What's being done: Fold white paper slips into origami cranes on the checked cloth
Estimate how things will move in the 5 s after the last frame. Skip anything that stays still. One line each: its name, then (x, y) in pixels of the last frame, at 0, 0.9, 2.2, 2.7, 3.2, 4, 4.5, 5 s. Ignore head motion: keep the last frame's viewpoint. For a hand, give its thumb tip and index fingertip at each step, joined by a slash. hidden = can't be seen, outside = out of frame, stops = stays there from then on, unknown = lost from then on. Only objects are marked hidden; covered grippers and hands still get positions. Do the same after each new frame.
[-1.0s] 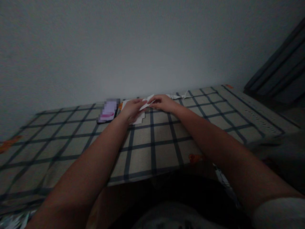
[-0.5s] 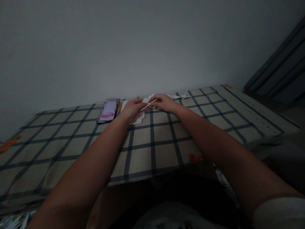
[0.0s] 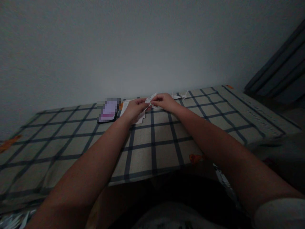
white folded paper crane: (150, 101) (149, 98) (150, 99) (149, 99) (148, 97) (149, 98) (145, 100) (144, 100)
left hand: (151, 104)/(151, 101) (151, 103)/(150, 99) (154, 107)/(151, 109) (153, 106)/(152, 108) (153, 105)/(149, 109) (154, 106)/(151, 110) (147, 97)/(146, 101) unknown

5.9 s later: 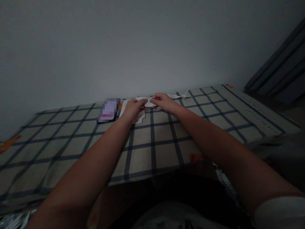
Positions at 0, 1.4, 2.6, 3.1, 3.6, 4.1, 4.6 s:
white folded paper crane: (147, 102) (146, 99) (145, 97) stops
right hand: (150, 101)/(152, 103) (150, 99)/(151, 101) (149, 98)/(152, 96) (150, 99)/(150, 99) (150, 100)/(152, 93) (149, 101)/(150, 94) (148, 102)/(149, 106)

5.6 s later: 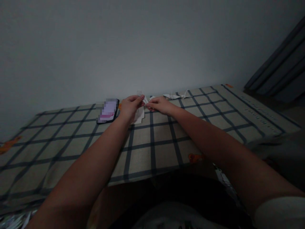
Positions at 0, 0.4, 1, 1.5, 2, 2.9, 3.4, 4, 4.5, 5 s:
left hand: (144, 96)/(142, 101) (140, 92)/(140, 101) (146, 97)/(144, 101) (148, 98)/(147, 101) (149, 99)/(148, 100) (150, 102)/(147, 100) (149, 101)/(145, 100) (146, 100)/(147, 98) (148, 99)/(147, 97) (149, 99)/(144, 94)
right hand: (146, 105)/(148, 109) (145, 107)/(147, 110) (147, 101)/(149, 105) (149, 99)/(151, 103) (149, 97)/(151, 101) (148, 98)/(148, 100) (149, 97)/(150, 99) (150, 97)/(148, 96) (149, 98)/(148, 97) (149, 98)/(151, 94)

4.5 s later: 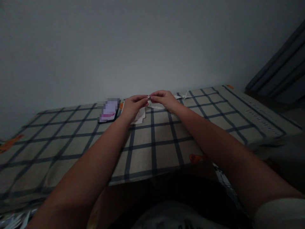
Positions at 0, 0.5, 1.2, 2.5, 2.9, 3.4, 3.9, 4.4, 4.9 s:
left hand: (149, 99)/(148, 97) (150, 99)/(145, 94) (148, 101)/(146, 102) (148, 98)/(144, 96) (149, 97)/(148, 95) (148, 98)/(145, 96) (148, 98)/(146, 94) (147, 100)/(142, 92) (147, 99)/(146, 95)

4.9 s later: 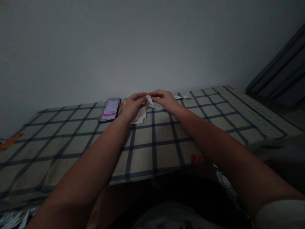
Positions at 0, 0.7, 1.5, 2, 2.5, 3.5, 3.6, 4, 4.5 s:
left hand: (148, 99)/(147, 95) (150, 98)/(147, 100) (149, 99)/(147, 100) (149, 99)/(147, 98) (149, 100)/(146, 97) (149, 101)/(148, 100) stops
right hand: (151, 99)/(148, 96) (150, 98)/(150, 99) (150, 100)/(152, 96) (151, 99)/(152, 97) (155, 93)/(156, 90) (151, 98)/(153, 96) (151, 98)/(153, 97) (154, 101)/(153, 101) (151, 99)/(152, 101)

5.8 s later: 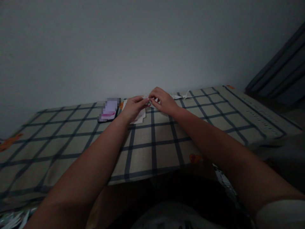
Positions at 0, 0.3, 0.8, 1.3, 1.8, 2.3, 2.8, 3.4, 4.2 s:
left hand: (150, 100)/(149, 100) (149, 99)/(149, 99) (147, 97)/(147, 98) (146, 96)/(149, 93) (148, 98)/(144, 92) (149, 98)/(147, 100) (144, 95)/(143, 97) (148, 98)/(146, 99) (142, 94)/(142, 95)
right hand: (150, 100)/(150, 101) (151, 98)/(151, 99) (152, 97)/(151, 99) (150, 95)/(150, 97) (151, 98)/(152, 99) (150, 100)/(150, 101) (154, 93)/(157, 94) (150, 96)/(150, 96) (154, 92)/(154, 88)

